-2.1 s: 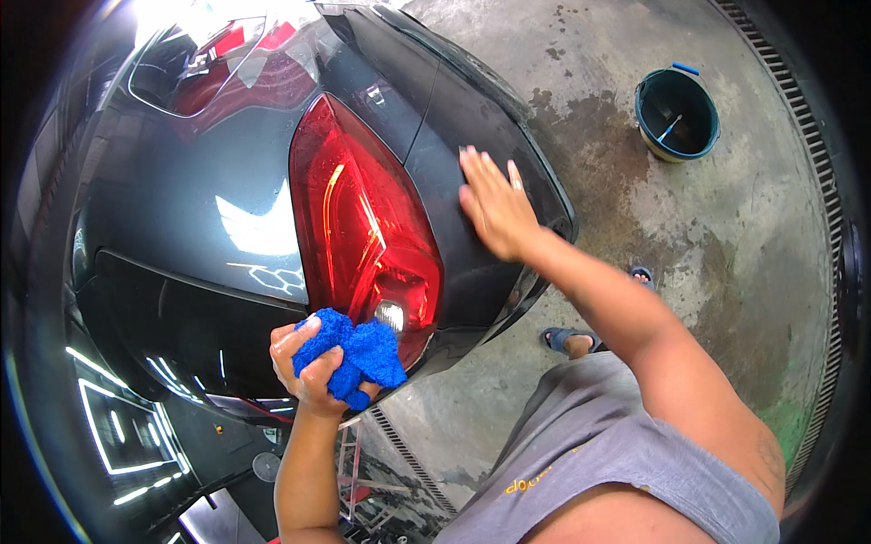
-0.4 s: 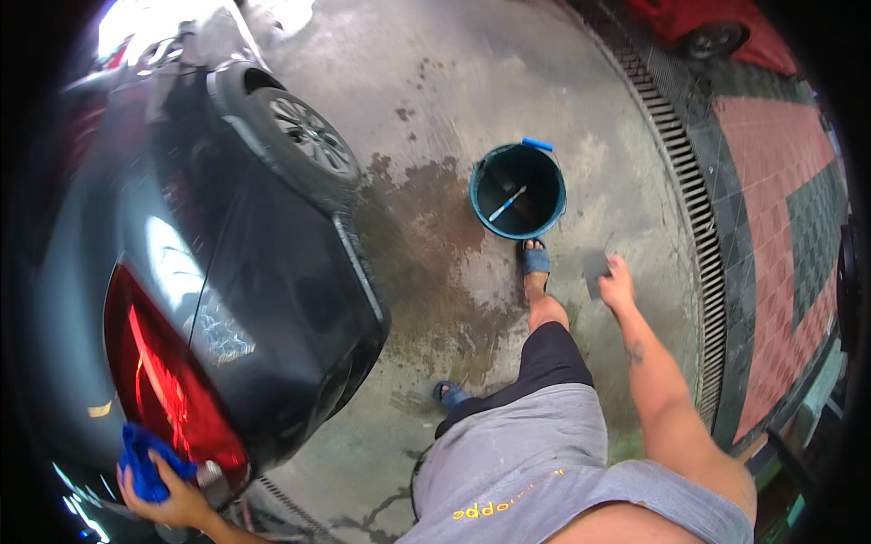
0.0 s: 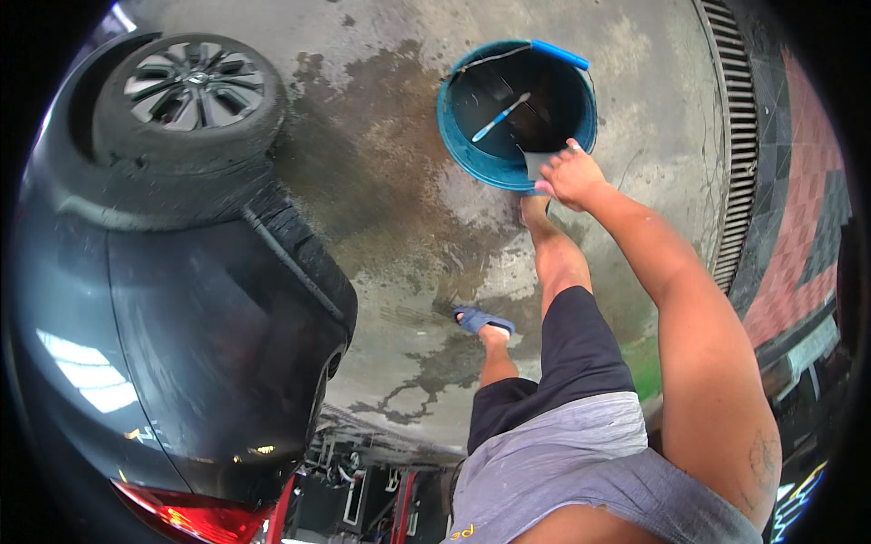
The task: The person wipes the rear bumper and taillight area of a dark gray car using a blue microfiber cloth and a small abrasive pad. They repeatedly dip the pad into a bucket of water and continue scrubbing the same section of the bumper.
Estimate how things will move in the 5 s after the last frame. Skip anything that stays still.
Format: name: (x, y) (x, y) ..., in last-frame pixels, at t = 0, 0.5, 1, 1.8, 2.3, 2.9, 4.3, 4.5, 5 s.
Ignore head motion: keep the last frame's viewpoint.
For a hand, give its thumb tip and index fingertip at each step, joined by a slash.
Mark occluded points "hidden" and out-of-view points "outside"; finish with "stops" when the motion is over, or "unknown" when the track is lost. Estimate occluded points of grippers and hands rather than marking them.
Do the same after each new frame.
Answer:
gray-green sandpaper pad: hidden (447, 91) (487, 128) (498, 89) (504, 89) (510, 89) (523, 153) (516, 146) (531, 116)
yellow sanding block: hidden hidden hidden hidden hidden (482, 142) (512, 91) stops
left hand: outside outside outside (194, 543)/outside (196, 543)/outside (204, 528)/outside (183, 517)/(185, 537) (187, 518)/(190, 538) outside
right hand: (540, 182)/(544, 164) (433, 105)/(455, 94) (497, 143)/(498, 133) (469, 111)/(486, 109) (492, 139)/(498, 131) (487, 132)/(480, 133) (511, 127)/(512, 133) (499, 118)/(499, 128) (526, 124)/(530, 119)

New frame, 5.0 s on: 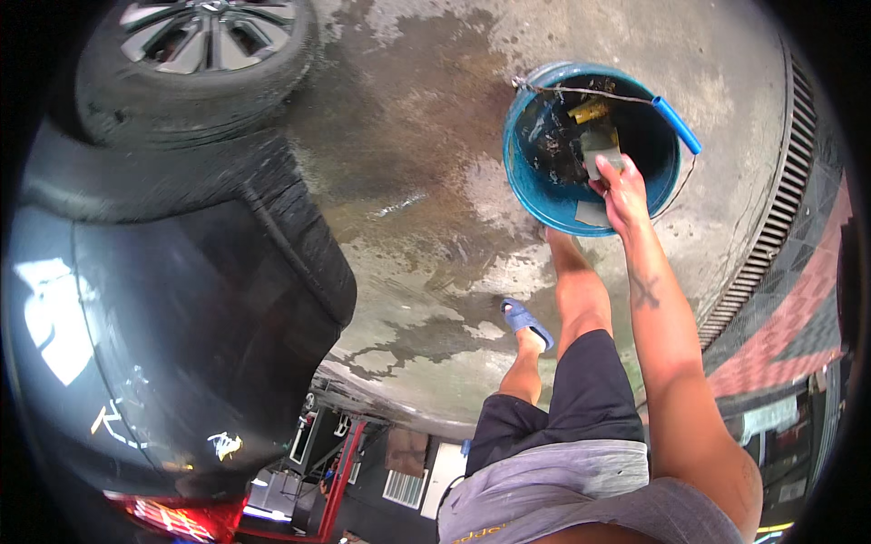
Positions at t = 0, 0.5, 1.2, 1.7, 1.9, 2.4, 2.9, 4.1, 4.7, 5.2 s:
blue microfiber cloth: hidden (182, 528) (569, 160) (499, 133) (549, 153) (480, 248) outside (151, 528) stops
gray-green sandpaper pad: (600, 151) (608, 185) (607, 135) (587, 137) (615, 164) (732, 222) (750, 245) (249, 432) (196, 442) (168, 435)
left hand: outside (185, 524)/(181, 542) (562, 186)/(569, 148) (537, 150)/(538, 127) (558, 162)/(546, 129) (412, 247)/(467, 199) outside (164, 523)/(154, 525) stops
right hand: (593, 159)/(597, 152) (628, 195)/(620, 176) (610, 159)/(610, 150) (584, 150)/(590, 135) (615, 168)/(620, 158) (724, 215)/(728, 202) (724, 244)/(736, 225) (257, 459)/(233, 454) (225, 481)/(199, 468) (198, 480)/(173, 457)

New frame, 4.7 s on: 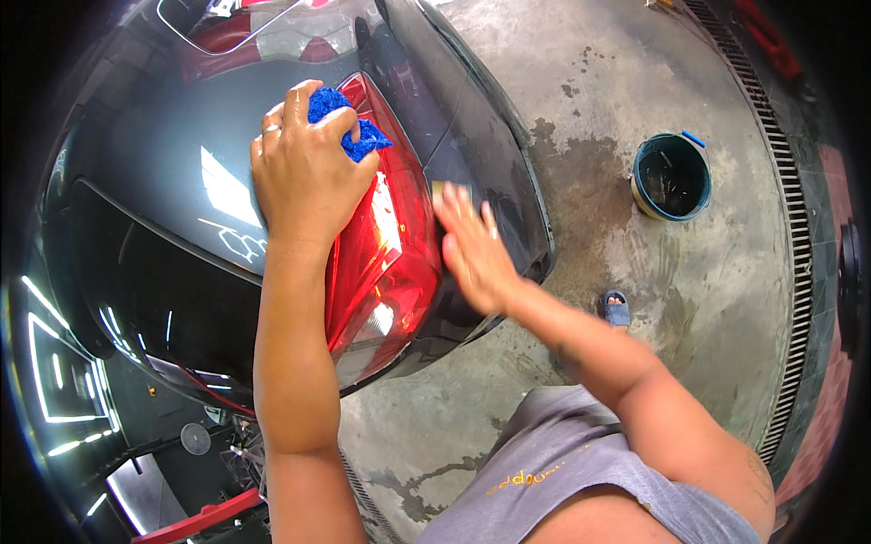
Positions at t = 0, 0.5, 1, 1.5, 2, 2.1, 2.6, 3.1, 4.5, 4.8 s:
gray-green sandpaper pad: (450, 197) (444, 160) (443, 150) (442, 159) (460, 193) (486, 246) (459, 197) (448, 203) (451, 137) (453, 140)
left hand: (361, 145)/(340, 141) (362, 143)/(343, 136) (363, 143)/(346, 132) (360, 146)/(346, 133) (353, 150)/(340, 135) (352, 150)/(337, 135) (355, 150)/(348, 129) (351, 149)/(345, 132) (356, 149)/(357, 122) (368, 144)/(355, 123)
right hand: (444, 251)/(438, 207) (437, 200)/(440, 164) (436, 166)/(451, 144) (434, 163)/(453, 142) (458, 243)/(455, 199) (469, 283)/(466, 239) (452, 245)/(450, 196) (443, 257)/(436, 209) (439, 146)/(457, 131) (458, 164)/(455, 142)

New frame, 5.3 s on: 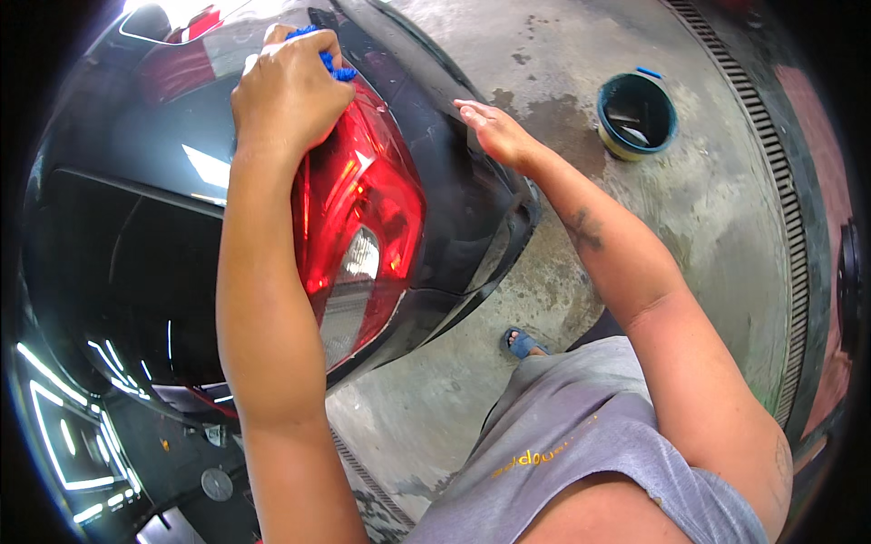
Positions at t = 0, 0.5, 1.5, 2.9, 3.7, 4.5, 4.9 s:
blue microfiber cloth: (321, 54) (326, 115) (328, 109) (340, 100) (332, 108) (308, 116) (308, 121)
gray-green sandpaper pad: (470, 125) (511, 181) (477, 266) (451, 238) (445, 228) (669, 275) (656, 262)
left hand: (347, 73)/(336, 57) (357, 155)/(343, 129) (354, 137)/(331, 107) (361, 135)/(341, 100) (365, 144)/(347, 112) (341, 143)/(344, 116) (360, 149)/(326, 136)
right hand: (467, 104)/(460, 102) (484, 215)/(506, 181) (473, 307)/(459, 276) (416, 296)/(436, 248) (430, 273)/(437, 221) (665, 277)/(673, 267) (648, 260)/(657, 254)

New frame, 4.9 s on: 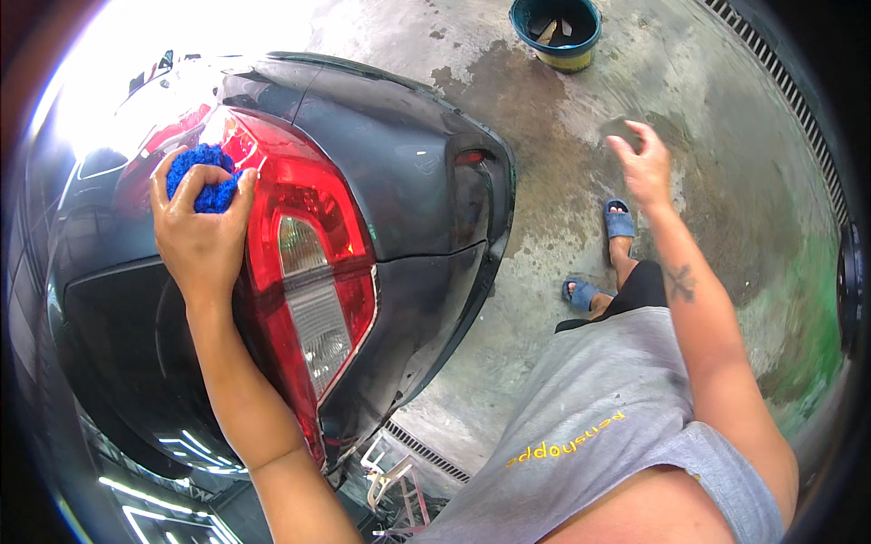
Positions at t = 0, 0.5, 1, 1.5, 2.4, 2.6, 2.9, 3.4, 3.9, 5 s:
blue microfiber cloth: (203, 178) (208, 234) (208, 227) (206, 225) (224, 223) (230, 220) (233, 220) (231, 224) (235, 217) (224, 211)
gray-green sandpaper pad: (622, 136) (419, 232) (401, 243) (393, 211) (355, 163) (325, 117) (327, 119) (318, 131) (325, 97) (350, 104)
left hand: (245, 176)/(220, 181) (244, 232)/(227, 242) (255, 228)/(226, 227) (253, 223)/(226, 223) (255, 227)/(245, 212) (261, 227)/(251, 209) (261, 228)/(251, 210) (263, 223)/(250, 206) (265, 221)/(252, 201) (255, 215)/(244, 197)
right hand: (612, 138)/(619, 129) (426, 240)/(407, 195) (399, 281)/(386, 245) (397, 242)/(376, 205) (371, 196)/(339, 170) (334, 152)/(322, 128) (325, 147)/(326, 127) (311, 138)/(320, 121) (324, 110)/(326, 102) (350, 113)/(347, 105)

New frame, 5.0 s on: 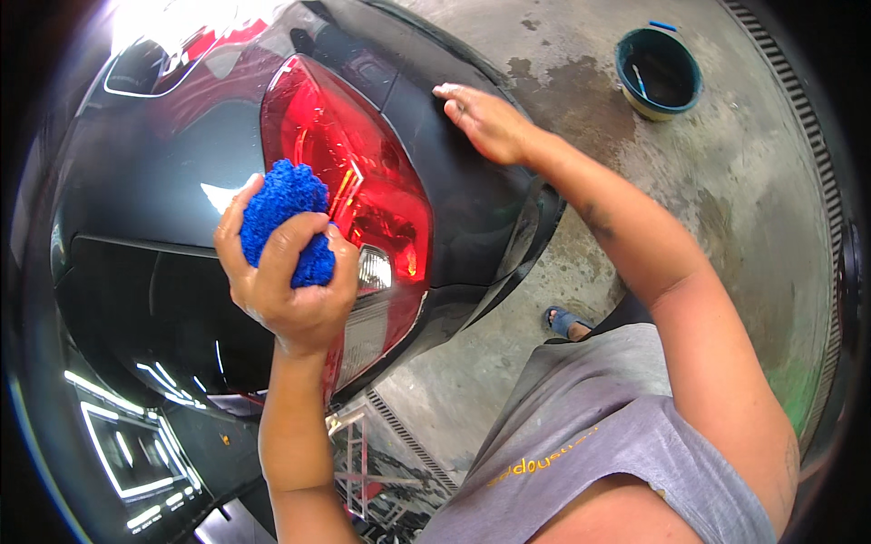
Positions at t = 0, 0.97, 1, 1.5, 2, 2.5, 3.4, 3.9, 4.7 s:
blue microfiber cloth: (287, 222) (288, 322) (290, 322) (277, 319) (285, 319) (284, 321) (288, 320) (283, 321) (276, 230)
gray-green sandpaper pad: (444, 94) (518, 176) (517, 184) (510, 263) (458, 243) (497, 255) (463, 221) (464, 250) (491, 159)
left hand: (326, 233)/(320, 217) (313, 323)/(311, 331) (310, 323)/(308, 331) (296, 319)/(294, 323) (304, 318)/(305, 321) (310, 320)/(306, 322) (315, 320)/(314, 322) (313, 322)/(309, 323) (306, 251)/(295, 249)
right hand: (442, 108)/(436, 92) (497, 221)/(512, 182) (492, 235)/(504, 196) (501, 298)/(482, 273) (471, 295)/(448, 271) (495, 293)/(469, 273) (442, 266)/(452, 216) (441, 290)/(448, 239) (460, 224)/(474, 174)

